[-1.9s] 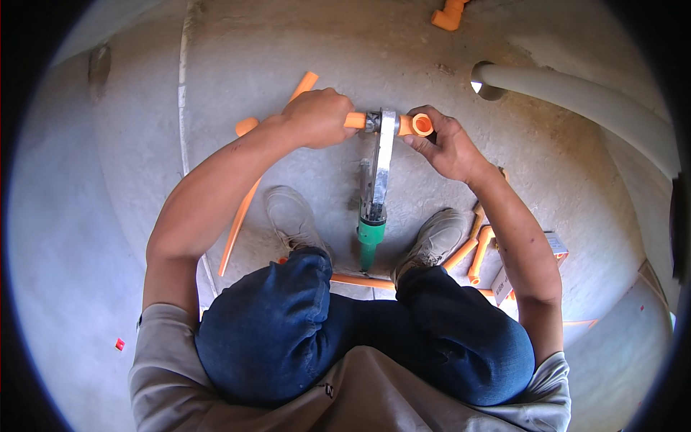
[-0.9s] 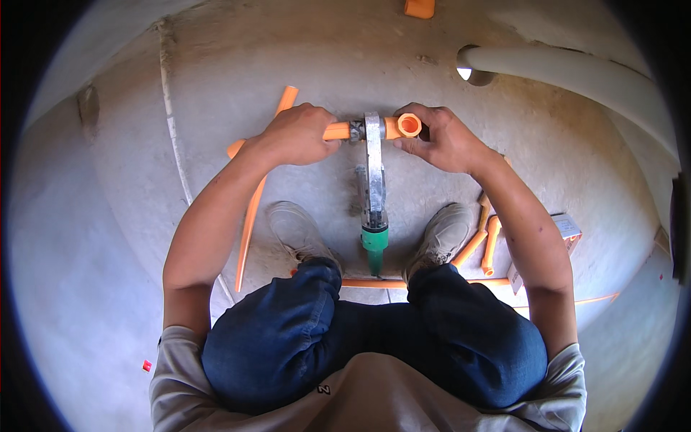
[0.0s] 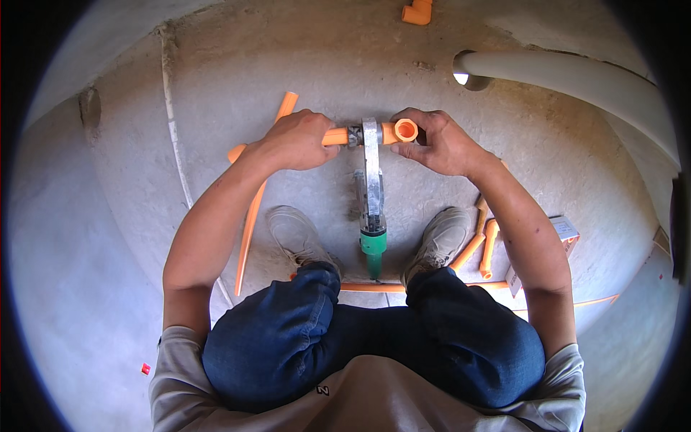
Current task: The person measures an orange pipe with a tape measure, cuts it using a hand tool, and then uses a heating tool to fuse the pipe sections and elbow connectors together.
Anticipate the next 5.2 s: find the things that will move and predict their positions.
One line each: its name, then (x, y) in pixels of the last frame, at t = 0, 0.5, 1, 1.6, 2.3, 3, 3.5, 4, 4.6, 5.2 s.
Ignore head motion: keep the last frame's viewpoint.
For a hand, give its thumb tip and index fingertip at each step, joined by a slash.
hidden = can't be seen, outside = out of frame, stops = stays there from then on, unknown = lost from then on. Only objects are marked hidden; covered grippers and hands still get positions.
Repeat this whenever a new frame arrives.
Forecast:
short straight orange pipe: (331, 137) (331, 137) (332, 138) (332, 137) (333, 137) (335, 137) (323, 139) (362, 264) (358, 256) (368, 228)
orange elbow connector: (401, 132) (401, 131) (400, 132) (400, 132) (401, 132) (402, 129) (392, 128) (404, 127) (414, 127) (448, 229)
left hand: (329, 146)/(320, 141) (328, 148)/(319, 141) (330, 148)/(320, 143) (331, 148)/(320, 142) (334, 149)/(318, 139) (331, 147)/(323, 139) (319, 141)/(309, 135) (363, 274)/(381, 255) (367, 265)/(382, 246) (379, 235)/(362, 227)
right hand: (397, 147)/(397, 124) (396, 146)/(398, 127) (397, 147)/(397, 128) (396, 148)/(396, 126) (392, 144)/(398, 124) (389, 139)/(398, 130) (383, 122)/(386, 133) (395, 141)/(401, 127) (409, 124)/(406, 133) (437, 246)/(436, 217)

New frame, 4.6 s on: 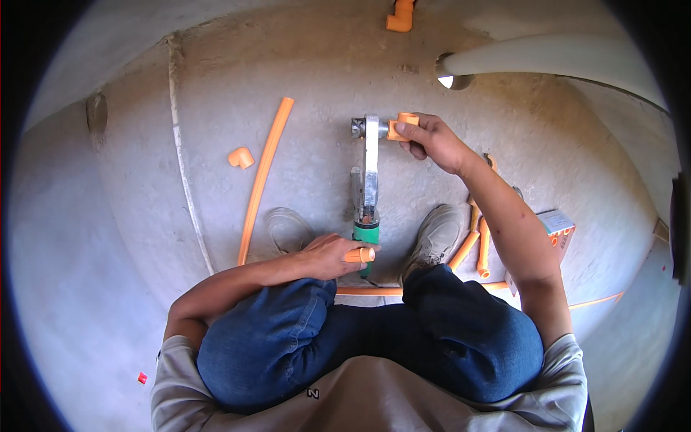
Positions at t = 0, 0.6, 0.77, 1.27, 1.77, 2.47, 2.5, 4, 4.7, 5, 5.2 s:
short straight orange pipe: (354, 255) (362, 215) (366, 215) (367, 227) (378, 243) (389, 251) (388, 251) (377, 209) (430, 182) (438, 190) (436, 196)
orange elbow connector: (403, 126) (436, 206) (441, 212) (434, 230) (434, 259) (433, 263) (433, 263) (421, 176) (340, 158) (338, 163) (345, 169)
left hand: (363, 264)/(378, 245) (372, 221)/(355, 215) (376, 223)/(358, 215) (375, 230)/(357, 225) (360, 246)/(351, 239) (366, 257)/(361, 247) (366, 256)/(362, 245) (401, 227)/(392, 217) (321, 170)/(350, 119) (352, 171)/(367, 154) (364, 179)/(367, 163)
right hand: (397, 123)/(396, 133) (428, 223)/(425, 195) (430, 228)/(428, 200) (420, 248)/(418, 218) (412, 277)/(422, 239) (408, 281)/(418, 242) (408, 280)/(418, 240) (416, 215)/(439, 136) (467, 170)/(430, 175) (438, 206)/(429, 175) (437, 215)/(427, 185)

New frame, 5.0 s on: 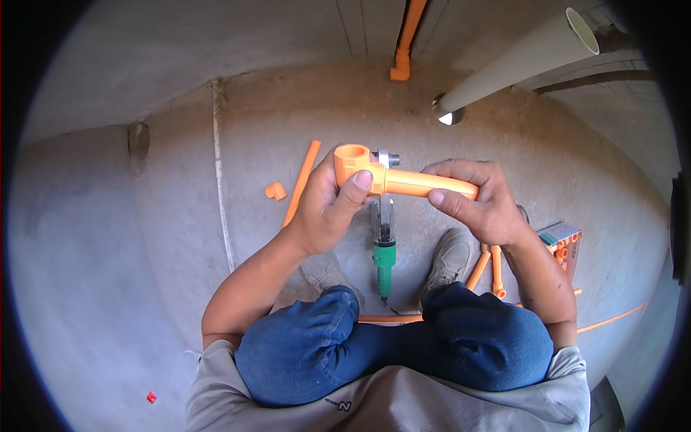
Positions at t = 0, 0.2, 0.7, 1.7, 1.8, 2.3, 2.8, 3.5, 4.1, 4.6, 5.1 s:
short straight orange pipe: (430, 186) (430, 191) (428, 192) (422, 187) (422, 183) (411, 140) (422, 143) (418, 179) (364, 145) (372, 172) (382, 181)
orange elbow connector: (356, 167) (361, 172) (363, 175) (359, 172) (359, 169) (346, 140) (349, 144) (377, 242) (426, 151) (438, 159) (443, 157)
left hand: (365, 166)/(376, 164) (373, 173)/(377, 171) (379, 178)/(378, 175) (369, 167)/(378, 175) (369, 163)/(377, 170) (341, 127)/(364, 138) (371, 153)/(365, 140) (414, 198)/(433, 197) (318, 116)/(334, 124) (369, 155)/(362, 162) (371, 172)/(370, 172)
right hand: (430, 195)/(423, 178) (431, 203)/(423, 187) (428, 203)/(421, 188) (420, 199)/(413, 183) (420, 194)/(413, 178) (435, 140)/(421, 126) (440, 136)/(431, 134) (427, 171)/(409, 156) (427, 152)/(412, 147) (428, 171)/(417, 157) (436, 169)/(423, 154)

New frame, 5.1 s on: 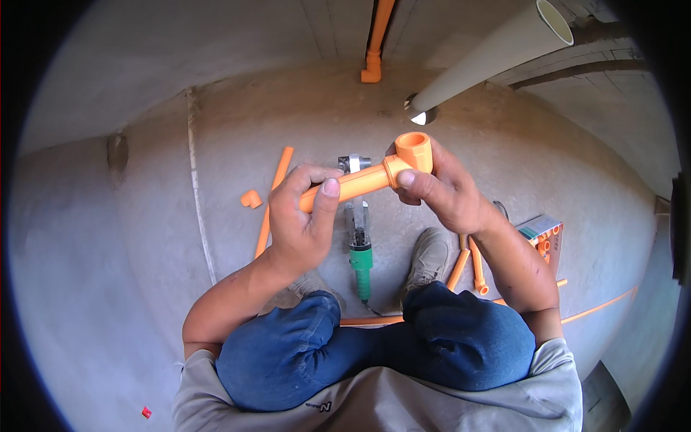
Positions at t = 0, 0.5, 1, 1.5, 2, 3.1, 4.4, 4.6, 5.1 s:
short straight orange pipe: (348, 186) (385, 223) (360, 269) (340, 267) (347, 257) (314, 227) (292, 215) (292, 226) (303, 234)
orange elbow connector: (409, 158) (424, 188) (377, 225) (346, 216) (352, 212) (305, 174) (294, 176) (300, 188) (307, 199)
orange pipe with elbow end: (458, 269) (458, 269) (458, 269) (458, 269) (458, 269) (412, 153) (362, 185) (361, 198) (367, 209)
left hand: (335, 178)/(337, 177) (366, 234)/(364, 214) (360, 219)/(379, 230) (347, 210)/(364, 211) (344, 193)/(369, 200) (290, 161)/(317, 165) (316, 188)/(319, 169) (318, 200)/(321, 183) (329, 210)/(329, 194)
right hand: (402, 171)/(390, 156) (417, 208)/(411, 187) (380, 247)/(370, 218) (485, 166)/(489, 150) (463, 275)/(470, 274) (426, 198)/(417, 160) (392, 192)/(379, 177) (383, 202)/(370, 189) (388, 216)/(377, 202)

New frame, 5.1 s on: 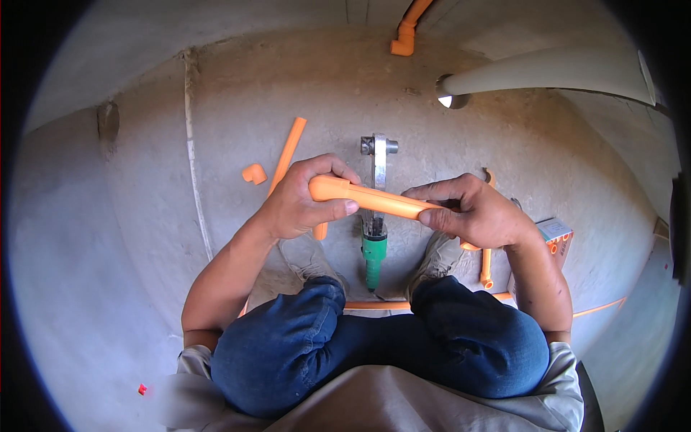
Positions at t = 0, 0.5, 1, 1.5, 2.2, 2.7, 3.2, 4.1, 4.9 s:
short straight orange pipe: (321, 229) (339, 246) (368, 281) (397, 176) (496, 117) (445, 109) (430, 133) (446, 120) (424, 114)
orange elbow connector: (327, 188) (338, 204) (332, 194) (325, 182) (414, 167) (415, 199) (423, 209) (446, 163) (413, 151)
orange pipe with elbow end: (395, 205) (407, 212) (414, 232) (270, 87) (242, 85) (301, 195) (334, 220) (295, 156) (315, 152)
left hand: (353, 204)/(353, 183) (370, 214)/(368, 198) (388, 247)/(379, 234) (282, 136)/(322, 138) (322, 155)/(362, 112) (378, 188)/(381, 162) (378, 215)/(389, 186) (319, 160)/(307, 154) (335, 160)/(327, 156)
right hand: (420, 219)/(406, 198) (437, 216)/(423, 207) (438, 225)/(427, 214) (421, 260)/(412, 222) (426, 168)/(403, 153) (424, 185)/(397, 166) (423, 212)/(403, 191) (438, 163)/(442, 167) (409, 152)/(411, 159)

